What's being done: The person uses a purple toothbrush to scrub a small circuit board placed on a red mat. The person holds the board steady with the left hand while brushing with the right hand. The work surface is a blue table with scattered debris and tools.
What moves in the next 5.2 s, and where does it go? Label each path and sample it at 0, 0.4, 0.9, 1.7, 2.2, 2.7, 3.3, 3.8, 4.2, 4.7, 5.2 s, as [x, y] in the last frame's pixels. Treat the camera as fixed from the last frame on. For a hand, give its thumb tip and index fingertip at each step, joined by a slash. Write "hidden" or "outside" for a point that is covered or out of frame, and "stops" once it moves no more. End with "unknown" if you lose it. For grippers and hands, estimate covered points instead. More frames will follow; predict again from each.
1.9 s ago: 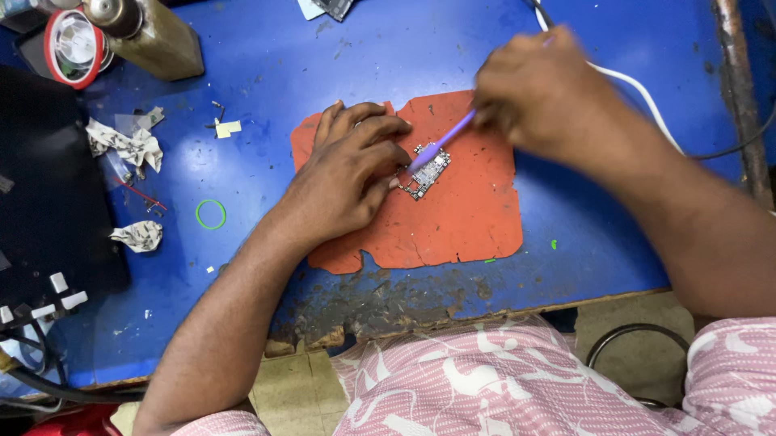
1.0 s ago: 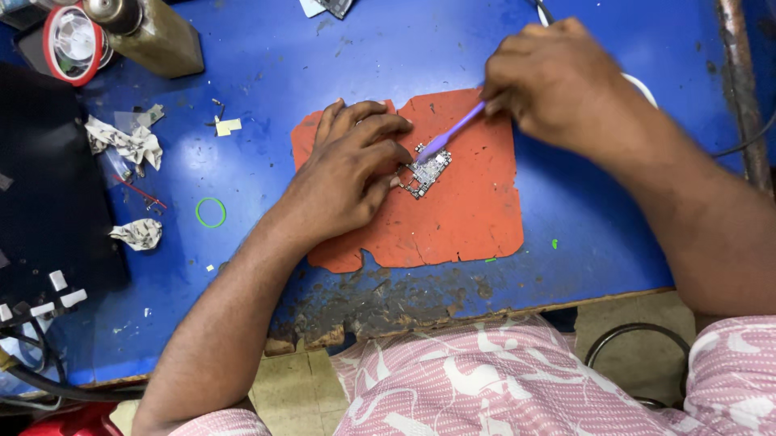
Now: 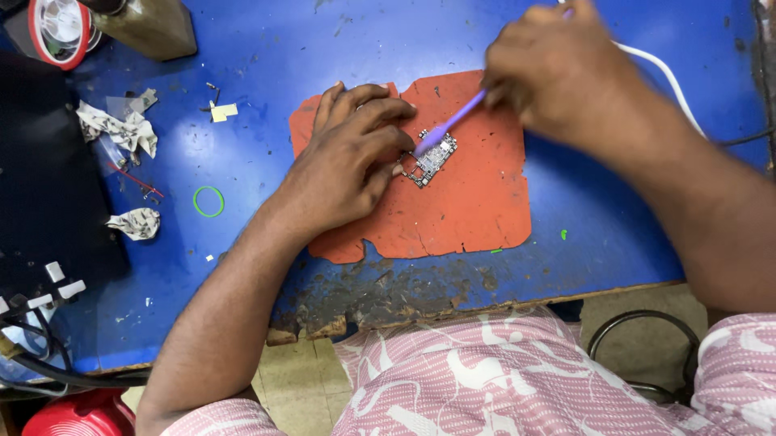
purple toothbrush: [462, 113] [452, 131] [481, 108] [461, 137] [471, 108] [452, 134] [455, 126] [474, 105] [463, 112] [468, 110] [457, 124]
right hand: [508, 92]/[504, 90] [501, 98]/[501, 100] [511, 87]/[501, 82] [518, 102]/[510, 104] [499, 94]/[507, 87] [497, 108]/[496, 105] [513, 102]/[499, 104] [496, 95]/[500, 90] [505, 94]/[504, 92] [506, 96]/[507, 94] [512, 89]/[506, 93]

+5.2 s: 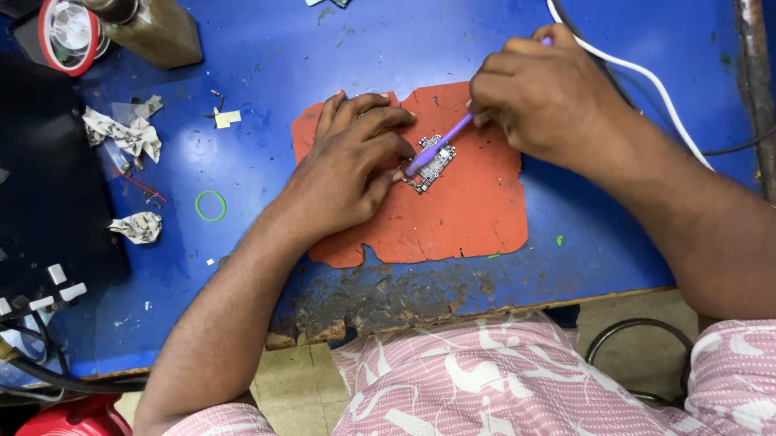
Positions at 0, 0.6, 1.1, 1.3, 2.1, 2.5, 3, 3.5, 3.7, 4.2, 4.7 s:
purple toothbrush: [453, 132] [454, 132] [472, 125] [456, 147] [478, 123] [479, 121] [451, 158] [470, 117] [448, 141] [460, 124] [455, 130]
right hand: [507, 99]/[501, 103] [508, 109]/[495, 110] [502, 113]/[499, 108] [509, 118]/[499, 113] [508, 112]/[503, 104] [511, 104]/[504, 95] [503, 128]/[495, 125] [500, 108]/[500, 107] [494, 108]/[486, 113] [493, 104]/[498, 103] [493, 120]/[496, 118]

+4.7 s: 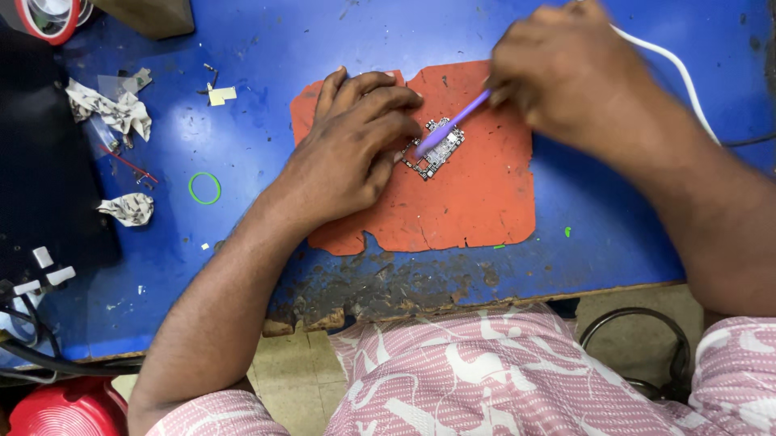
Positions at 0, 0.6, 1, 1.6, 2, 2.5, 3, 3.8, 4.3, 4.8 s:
purple toothbrush: [464, 113] [473, 110] [489, 94] [488, 93] [490, 102] [469, 132] [492, 107] [462, 121] [485, 100] [467, 115]
right hand: [505, 102]/[508, 100] [510, 98]/[507, 89] [522, 80]/[526, 72] [514, 86]/[517, 78] [527, 84]/[521, 78] [527, 103]/[515, 98] [525, 93]/[526, 82] [519, 89]/[516, 91] [516, 86]/[517, 79] [518, 91]/[512, 92]

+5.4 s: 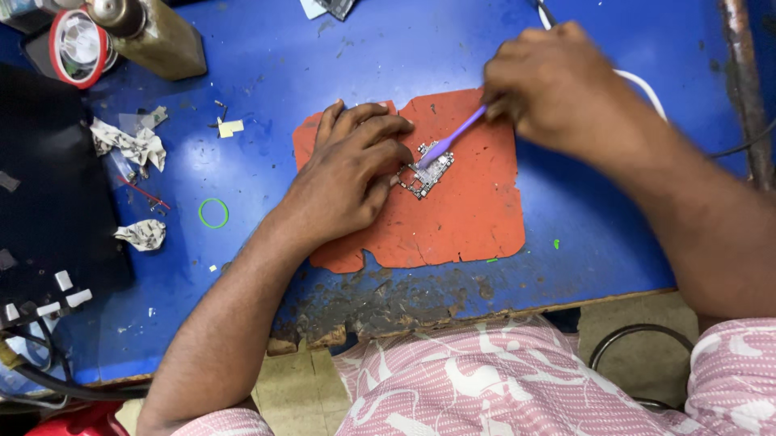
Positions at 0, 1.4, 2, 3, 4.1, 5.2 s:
purple toothbrush: [464, 127] [450, 147] [454, 142] [448, 151] [471, 121] [455, 139]

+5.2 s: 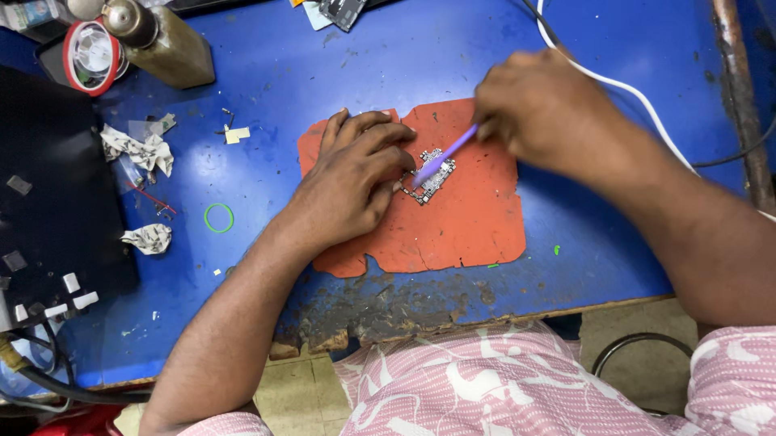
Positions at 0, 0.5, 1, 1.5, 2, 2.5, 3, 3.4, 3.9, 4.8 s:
purple toothbrush: [456, 147] [470, 132] [452, 152] [475, 127] [455, 151] [463, 131] [462, 137] [472, 124] [453, 152] [453, 153]
right hand: [495, 122]/[491, 121] [493, 122]/[499, 115] [499, 125]/[494, 124] [505, 113]/[507, 109] [494, 118]/[487, 122] [495, 114]/[495, 108] [493, 122]/[491, 116] [497, 109]/[499, 107] [500, 126]/[490, 124] [503, 125]/[493, 125]

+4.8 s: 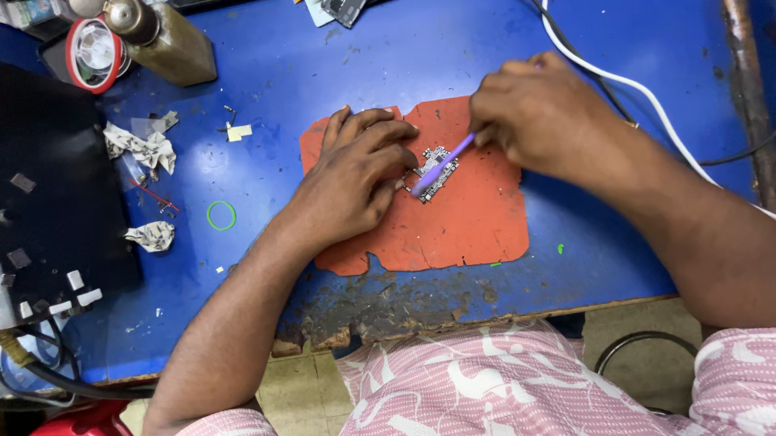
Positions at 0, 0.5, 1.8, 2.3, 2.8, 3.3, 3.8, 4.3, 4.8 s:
purple toothbrush: [456, 151] [482, 130] [469, 136] [458, 143] [468, 135] [450, 151] [469, 132] [450, 152] [472, 126]
right hand: [506, 122]/[496, 122] [505, 115]/[503, 109] [499, 122]/[495, 117] [502, 119]/[500, 118] [497, 121]/[493, 116] [492, 125]/[489, 125] [491, 125]/[496, 117] [494, 122]/[491, 121] [495, 112]/[499, 106]

